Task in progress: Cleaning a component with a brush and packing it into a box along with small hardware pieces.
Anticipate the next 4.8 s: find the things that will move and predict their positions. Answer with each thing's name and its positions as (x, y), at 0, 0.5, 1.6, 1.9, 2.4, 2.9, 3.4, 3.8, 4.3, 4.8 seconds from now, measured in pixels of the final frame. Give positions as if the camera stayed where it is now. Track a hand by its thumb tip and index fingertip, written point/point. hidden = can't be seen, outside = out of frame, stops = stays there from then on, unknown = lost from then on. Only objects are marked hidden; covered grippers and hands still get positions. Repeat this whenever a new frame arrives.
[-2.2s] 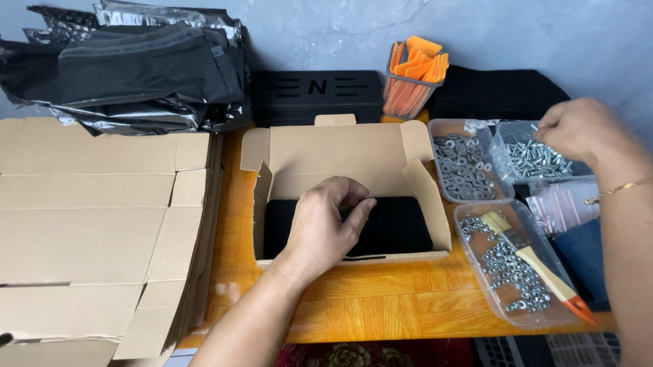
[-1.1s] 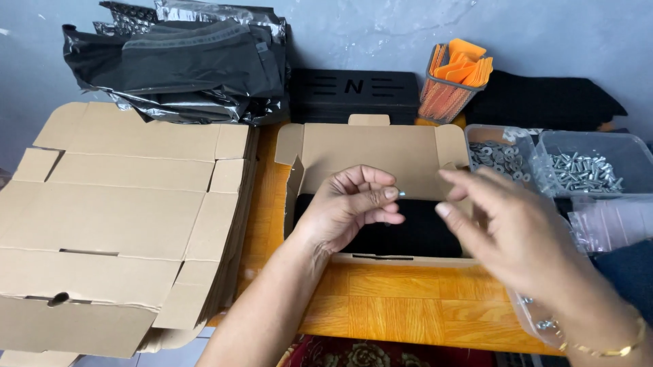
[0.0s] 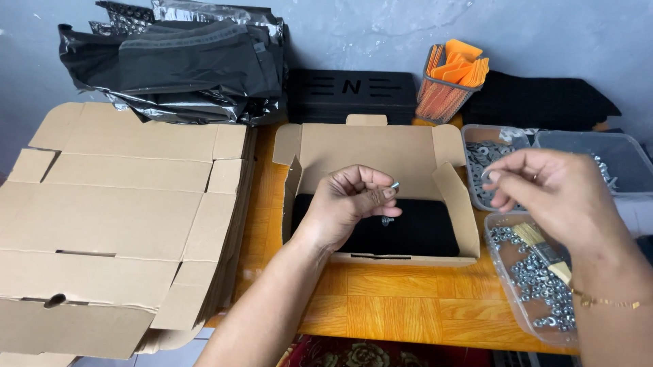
silver bolt: (394, 186) (411, 212) (408, 210) (405, 215) (408, 215) (401, 201) stops
flat metal washer: (486, 176) (422, 221) (404, 209) (402, 215) (404, 214) (398, 201) (392, 197) stops
small hex nut: hidden hidden hidden hidden hidden hidden hidden hidden (514, 239) (417, 199)
left hand: (391, 193)/(389, 185) (403, 219)/(407, 207) (399, 212)/(408, 194) (401, 210)/(407, 192) (404, 211)/(409, 208) (393, 199)/(400, 190) (388, 192)/(396, 186) (387, 189)/(391, 187) stops
right hand: (496, 179)/(486, 174) (426, 235)/(428, 210) (409, 220)/(413, 209) (407, 215)/(410, 208) (407, 223)/(410, 210) (505, 262)/(501, 255) (516, 282)/(520, 282) (519, 283)/(519, 271) (523, 243)/(515, 229) (419, 203)/(418, 190)

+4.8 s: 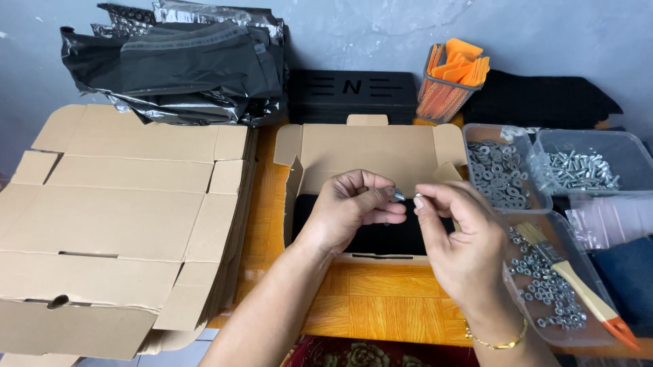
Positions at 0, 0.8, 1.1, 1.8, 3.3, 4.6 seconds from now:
small hex nut: (418, 197) (405, 195) (403, 198) (405, 199) (409, 204) (409, 205)
left hand: (390, 191)/(391, 189) (393, 189)/(391, 191) (396, 190)/(392, 191) (401, 195)/(398, 196) (403, 204)/(401, 200) (403, 205)/(405, 201)
right hand: (420, 201)/(419, 188) (406, 194)/(405, 188) (404, 197)/(402, 192) (406, 204)/(407, 196) (407, 208)/(408, 193) (410, 209)/(405, 193)

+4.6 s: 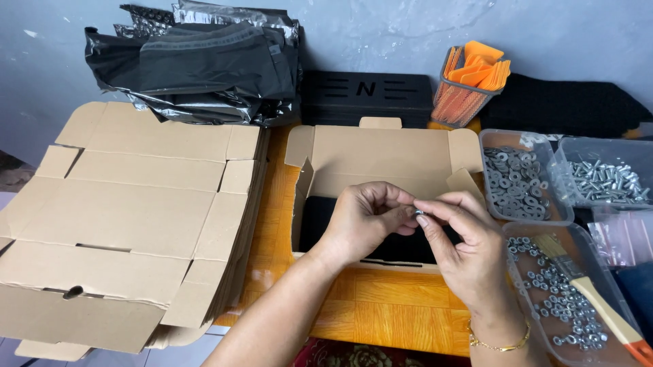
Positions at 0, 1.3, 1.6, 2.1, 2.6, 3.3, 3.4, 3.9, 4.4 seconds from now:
left hand: (415, 211)/(417, 207) (412, 209)/(408, 207) (412, 210)/(408, 208) (412, 210)/(409, 207) (414, 213)/(410, 208) (406, 206)/(404, 202) stops
right hand: (422, 216)/(418, 200) (418, 218)/(415, 208) (415, 222)/(416, 210) (415, 220)/(413, 211) (412, 219)/(430, 236) (417, 221)/(421, 212) (417, 222)/(418, 199) (414, 219)/(417, 229) (412, 221)/(413, 200)

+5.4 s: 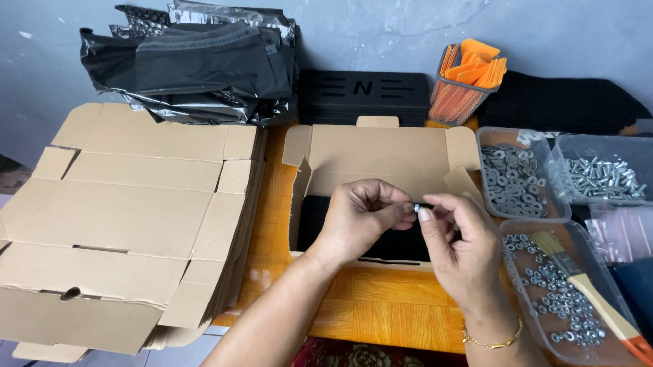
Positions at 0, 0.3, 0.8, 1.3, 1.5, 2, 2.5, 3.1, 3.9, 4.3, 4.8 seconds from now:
left hand: (412, 208)/(408, 205) (412, 210)/(411, 203) (409, 207)/(411, 202) (407, 207)/(411, 209) (406, 208)/(409, 206) (410, 212)/(422, 206) (413, 216)/(417, 205) (409, 211)/(410, 216) stops
right hand: (423, 212)/(424, 202) (419, 216)/(419, 204) (420, 214)/(420, 203) (427, 214)/(426, 205) (425, 216)/(425, 206) (426, 218)/(426, 206) (423, 217)/(423, 208) (421, 216)/(420, 206) (419, 219)/(415, 209) (416, 220)/(415, 212) (413, 218)/(419, 217)

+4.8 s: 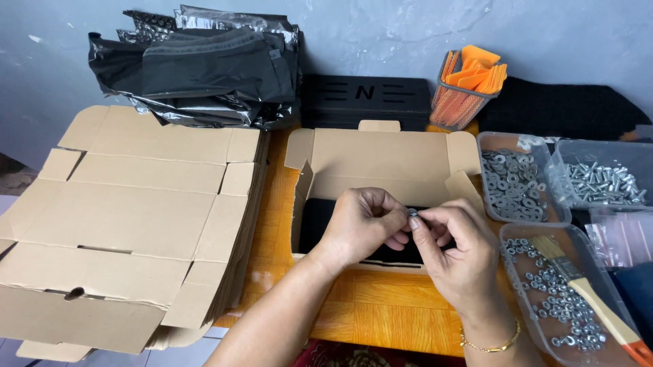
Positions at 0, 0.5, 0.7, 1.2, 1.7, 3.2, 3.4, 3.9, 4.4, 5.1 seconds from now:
silver bolt: (412, 213) (413, 214) (414, 215) (427, 211) (424, 217) (424, 220) (427, 220) (429, 221) (429, 221) (422, 218)
flat metal washer: (411, 213) (412, 214) (412, 214) (422, 211) (422, 217) stops
small hex nut: (413, 214) (415, 215) (416, 216) (427, 211) hidden hidden (426, 220) stops
left hand: (407, 214)/(408, 221) (407, 213)/(407, 219) (411, 213)/(407, 221) (411, 204)/(417, 209) (412, 220)/(417, 213) stops
right hand: (414, 220)/(420, 220) (414, 224)/(420, 212) (416, 222)/(418, 217) (431, 220)/(431, 205) (428, 224)/(431, 221) (428, 226)/(429, 224) (431, 228)/(432, 213) (430, 229)/(431, 214) (428, 227)/(428, 217) (425, 223)/(425, 224)

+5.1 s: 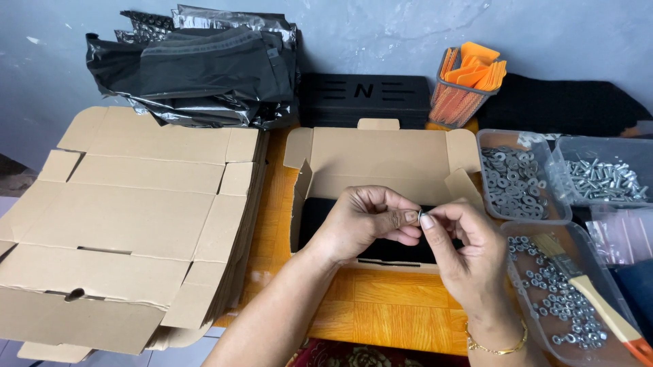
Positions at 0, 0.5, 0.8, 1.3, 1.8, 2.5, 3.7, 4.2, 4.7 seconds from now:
silver bolt: (421, 216) (422, 214) (421, 214) (420, 215) (420, 215) (419, 214) (417, 224) (411, 227) (406, 229)
flat metal washer: (419, 216) (419, 214) (418, 214) (418, 215) (419, 215) (417, 214) (416, 224) (410, 227) (405, 229)
small hex nut: (423, 216) (422, 214) hidden hidden hidden hidden (418, 224) (411, 227) (406, 229)
left hand: (413, 218)/(418, 213) (412, 216)/(418, 213) (413, 216)/(417, 212) (413, 216)/(416, 212) (413, 216)/(416, 212) (413, 216)/(416, 212) (396, 236)/(402, 234) (389, 234)/(390, 236) (390, 232)/(392, 236)
right hand: (424, 222)/(425, 222) (424, 224)/(427, 212) (424, 223)/(424, 217) (423, 221)/(423, 221) (425, 220)/(424, 222) (423, 219)/(422, 218) (428, 223)/(418, 214) (423, 228)/(412, 223) (418, 230)/(403, 223)

